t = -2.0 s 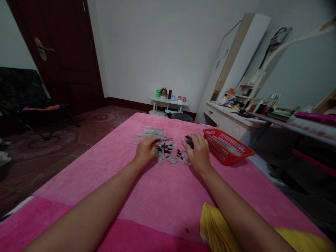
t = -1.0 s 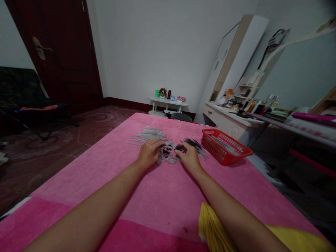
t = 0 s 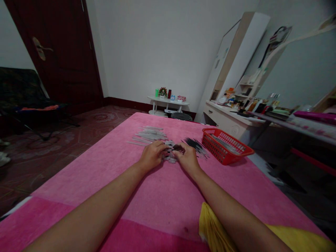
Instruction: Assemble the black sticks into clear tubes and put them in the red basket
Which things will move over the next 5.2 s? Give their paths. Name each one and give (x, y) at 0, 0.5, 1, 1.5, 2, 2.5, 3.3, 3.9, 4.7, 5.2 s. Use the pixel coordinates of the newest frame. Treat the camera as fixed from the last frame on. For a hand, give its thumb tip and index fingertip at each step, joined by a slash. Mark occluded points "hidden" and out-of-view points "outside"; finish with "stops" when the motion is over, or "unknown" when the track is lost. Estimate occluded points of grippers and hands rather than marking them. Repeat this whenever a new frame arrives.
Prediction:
clear pen tube: (164, 146) (165, 147) (165, 147) (165, 147) (165, 147) (165, 147) (166, 146) (166, 147) (145, 135) (142, 134)
clear pen cap: hidden hidden hidden hidden hidden hidden hidden hidden (166, 157) (167, 144)
left hand: (166, 151)/(170, 149) (167, 152)/(170, 151) (167, 151)/(171, 150) (167, 152)/(171, 150) (167, 152)/(172, 150) (167, 152)/(171, 151) (167, 153)/(171, 151) (167, 152)/(171, 151) (149, 135)/(145, 133) (143, 134)/(141, 134)
right hand: (175, 152)/(172, 149) (175, 151)/(173, 153) (176, 151)/(172, 151) (175, 152)/(174, 154) (174, 149)/(175, 157) (174, 151)/(174, 155) (174, 149)/(176, 158) (175, 147)/(176, 158) (167, 160)/(165, 157) (168, 149)/(167, 148)

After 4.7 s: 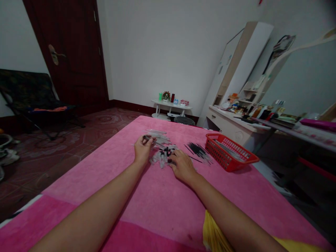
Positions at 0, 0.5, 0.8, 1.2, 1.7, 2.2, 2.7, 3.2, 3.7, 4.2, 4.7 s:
clear pen tube: (150, 139) (147, 138) (149, 140) (151, 140) (156, 144) (161, 145) (200, 129) (214, 137) hidden hidden hidden
clear pen tube: hidden hidden hidden hidden hidden hidden hidden (150, 146) (157, 144) (164, 146) (166, 146)
black ink refill stick: hidden hidden hidden hidden hidden hidden hidden hidden (194, 152) (177, 148) (175, 148)
clear pen cap: (170, 162) (171, 149) (171, 145) (170, 146) (170, 146) (173, 146) hidden hidden hidden hidden hidden
left hand: (154, 139)/(150, 137) (148, 138)/(145, 138) (149, 137)/(148, 139) (152, 138)/(150, 140) (156, 140)/(153, 141) (157, 141)/(153, 142) (154, 143)/(155, 141) (150, 149)/(152, 149) (155, 147)/(158, 146) (163, 150)/(166, 148) (163, 153)/(168, 151)
right hand: (170, 164)/(168, 161) (172, 153)/(170, 153) (172, 148)/(170, 145) (171, 149)/(169, 146) (172, 149)/(169, 147) (173, 149)/(170, 148) (203, 134)/(203, 133) (214, 137)/(214, 135) (198, 156)/(195, 156) (181, 153)/(178, 152) (180, 153)/(176, 152)

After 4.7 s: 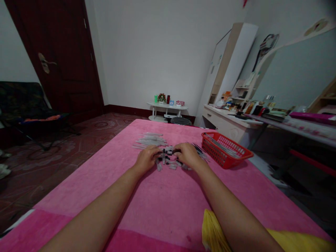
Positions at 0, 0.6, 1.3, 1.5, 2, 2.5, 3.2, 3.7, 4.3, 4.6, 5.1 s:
clear pen tube: (162, 148) (148, 142) (148, 145) (152, 147) (159, 149) stops
black ink refill stick: (171, 149) (153, 139) (152, 143) hidden hidden hidden hidden hidden hidden hidden hidden
small pen tip: hidden hidden (178, 157) (177, 157) (168, 150) (166, 151) (166, 151) hidden hidden hidden hidden
left hand: (159, 155)/(165, 153) (150, 144)/(151, 141) (152, 145)/(154, 143) (155, 148)/(157, 146) (160, 152)/(163, 151) (161, 154)/(164, 151) (161, 155)/(165, 153) stops
right hand: (176, 154)/(172, 153) (176, 147)/(175, 147) (180, 160)/(178, 159) (179, 160)/(177, 160) (169, 154)/(166, 152) (168, 154)/(165, 152) (168, 153)/(166, 155) stops

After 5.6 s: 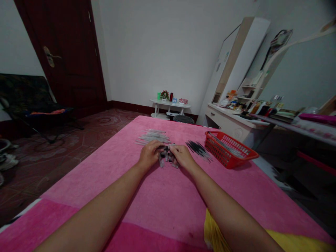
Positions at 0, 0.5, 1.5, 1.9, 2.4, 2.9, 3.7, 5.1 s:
clear pen tube: (164, 145) (164, 146) (163, 144) (165, 146) (152, 140) (149, 141) (159, 144) (165, 145)
clear pen cap: hidden hidden hidden hidden (175, 162) (177, 146) stops
left hand: (162, 150)/(166, 148) (163, 152)/(168, 150) (161, 148)/(164, 146) (163, 151)/(168, 149) (156, 142)/(157, 140) (150, 137)/(146, 137) (156, 141)/(153, 141) (156, 141)/(150, 152)
right hand: (169, 147)/(169, 156) (170, 150)/(170, 156) (171, 150)/(171, 152) (170, 151)/(170, 153) (176, 169)/(176, 164) (175, 151)/(175, 148) (177, 148)/(174, 146) (175, 147)/(176, 147)

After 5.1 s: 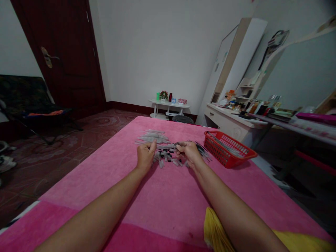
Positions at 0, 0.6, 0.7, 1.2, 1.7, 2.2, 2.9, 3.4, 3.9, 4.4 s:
clear pen tube: (165, 145) (168, 142) (185, 130) (229, 138) (234, 137) (216, 135) hidden hidden hidden hidden
left hand: (155, 141)/(150, 153) (156, 139)/(158, 145) (154, 139)/(156, 138) (150, 147)/(150, 141) (150, 148)/(150, 143) (150, 148)/(150, 144) (148, 147)/(150, 145) (147, 147)/(149, 145) (144, 150)/(149, 145) (150, 150)/(152, 149)
right hand: (174, 147)/(175, 148) (180, 142)/(176, 141) (195, 134)/(191, 133) (234, 139)/(235, 138) (238, 138)/(239, 138) (215, 137)/(215, 136) (188, 138)/(187, 138) (185, 150)/(183, 149) (184, 158)/(185, 155) (183, 154)/(183, 152)

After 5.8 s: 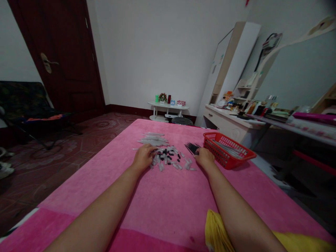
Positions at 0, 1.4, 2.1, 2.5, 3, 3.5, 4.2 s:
clear pen tube: (159, 147) (141, 142) (156, 151) (161, 149) (150, 145) (153, 147) (156, 148)
black ink refill stick: (195, 151) (181, 151) (175, 150) (171, 147) hidden hidden hidden
left hand: (156, 152)/(159, 150) (145, 140)/(140, 142) (159, 152)/(158, 150) (157, 153)/(162, 151) (150, 147)/(153, 145) (152, 149)/(155, 147) (155, 151)/(157, 148)
right hand: (195, 156)/(196, 154) (182, 153)/(180, 152) (184, 150)/(181, 150) (178, 148)/(176, 148) (196, 154)/(197, 152) (195, 155)/(195, 153) (180, 157)/(179, 155)

